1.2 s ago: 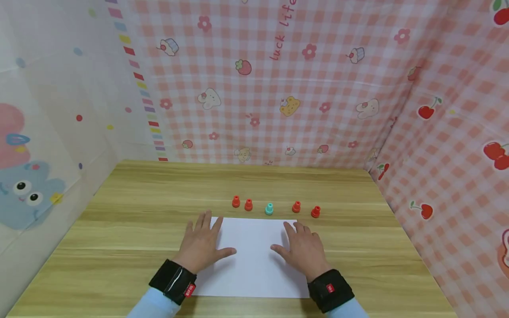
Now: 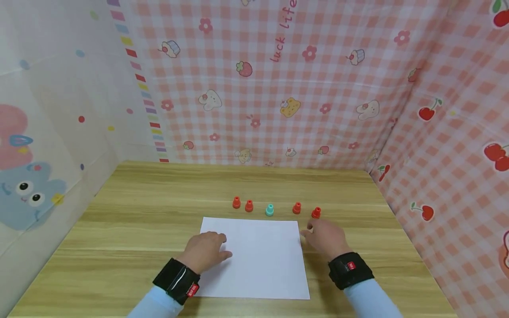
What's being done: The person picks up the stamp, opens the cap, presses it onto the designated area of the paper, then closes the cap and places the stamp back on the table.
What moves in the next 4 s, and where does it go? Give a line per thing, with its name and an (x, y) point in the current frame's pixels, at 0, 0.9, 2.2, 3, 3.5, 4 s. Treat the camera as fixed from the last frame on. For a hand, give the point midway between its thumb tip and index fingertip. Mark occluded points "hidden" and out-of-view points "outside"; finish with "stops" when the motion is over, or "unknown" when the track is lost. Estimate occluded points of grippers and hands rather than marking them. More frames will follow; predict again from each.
small red stamp: (317, 212) (317, 210) hidden (313, 218) (298, 223) (284, 227)
red stamp cap: (316, 216) (315, 213) hidden hidden (294, 227) (279, 230)
left hand: (227, 245) (230, 249) (231, 250) (234, 249) (237, 247) (243, 243)
right hand: (301, 228) (313, 209) (312, 213) (306, 218) (292, 222) (278, 226)

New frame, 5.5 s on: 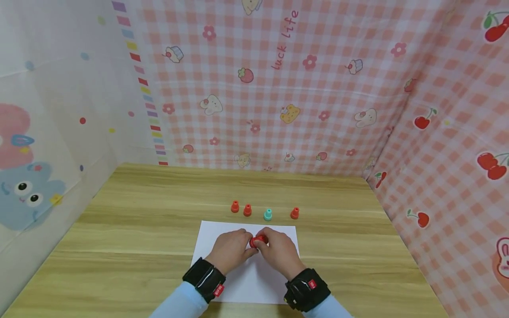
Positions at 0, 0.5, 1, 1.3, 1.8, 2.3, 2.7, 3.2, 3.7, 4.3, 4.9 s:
small red stamp: (259, 239) (258, 240) (258, 239) (257, 241) (265, 233) (264, 229) (260, 228) stops
red stamp cap: (253, 243) (251, 244) (250, 244) (248, 244) (244, 246) (241, 249) stops
left hand: (253, 245) (252, 247) (252, 247) (252, 248) (246, 248) (243, 251) stops
right hand: (254, 237) (253, 238) (253, 238) (254, 238) (259, 231) (261, 229) (258, 227) stops

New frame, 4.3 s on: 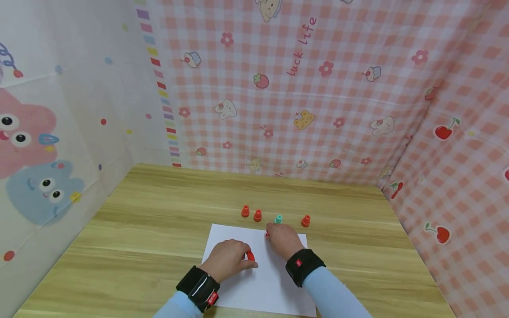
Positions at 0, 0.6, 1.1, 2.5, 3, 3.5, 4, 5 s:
small red stamp: (267, 234) (267, 234) (270, 232) (267, 241) (265, 242) (263, 244) (273, 242) (334, 235)
red stamp cap: (251, 256) (250, 256) (249, 255) (255, 247) (256, 246) (255, 248) (267, 246) (331, 239)
left hand: (252, 259) (251, 259) (251, 257) (257, 250) (257, 250) (258, 252) (252, 249) (239, 258)
right hand: (267, 233) (267, 232) (268, 230) (261, 239) (258, 242) (256, 243) (266, 241) (327, 233)

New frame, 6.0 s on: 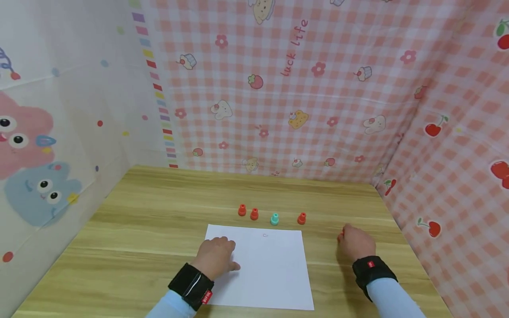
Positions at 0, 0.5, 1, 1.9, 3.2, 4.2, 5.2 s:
small red stamp: (302, 217) (302, 217) (302, 217) (302, 217) (300, 220) (300, 219) (283, 232)
red stamp cap: (301, 222) (301, 222) (301, 222) (301, 222) hidden hidden (278, 235)
left hand: (235, 257) (235, 257) (236, 258) (236, 260) (232, 261) (239, 258) (248, 250)
right hand: (337, 233) (338, 230) (335, 223) (307, 216) (296, 215) (294, 218) (278, 229)

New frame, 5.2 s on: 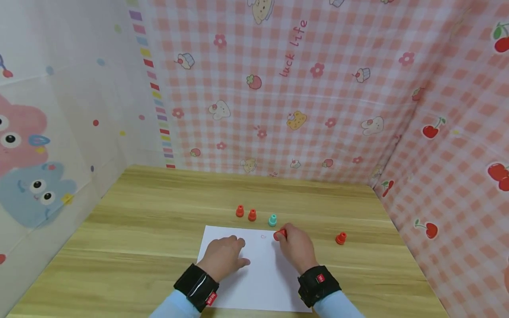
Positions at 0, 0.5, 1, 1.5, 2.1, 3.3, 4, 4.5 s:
small red stamp: (282, 233) (270, 239) (261, 246) (259, 248) (258, 248) (259, 250) (279, 232) (275, 231)
red stamp cap: (277, 237) (265, 242) (254, 249) (252, 251) (251, 252) (249, 254) (246, 256) (246, 258)
right hand: (277, 231) (265, 236) (256, 242) (253, 244) (253, 245) (255, 244) (274, 230) (272, 231)

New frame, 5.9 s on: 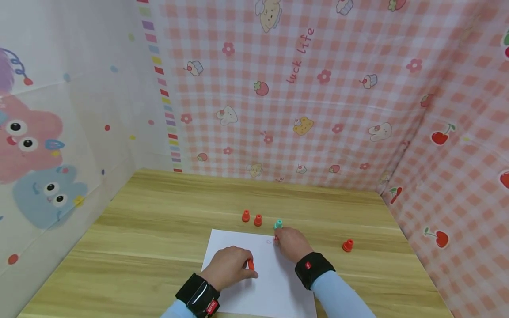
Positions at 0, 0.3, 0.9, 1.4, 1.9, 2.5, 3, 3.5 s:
small red stamp: (276, 238) (276, 238) (276, 238) (281, 234) (287, 232) (290, 234) (276, 244) (263, 251)
right hand: (273, 237) (273, 238) (273, 239) (277, 234) (282, 230) (284, 232) (271, 240) (258, 248)

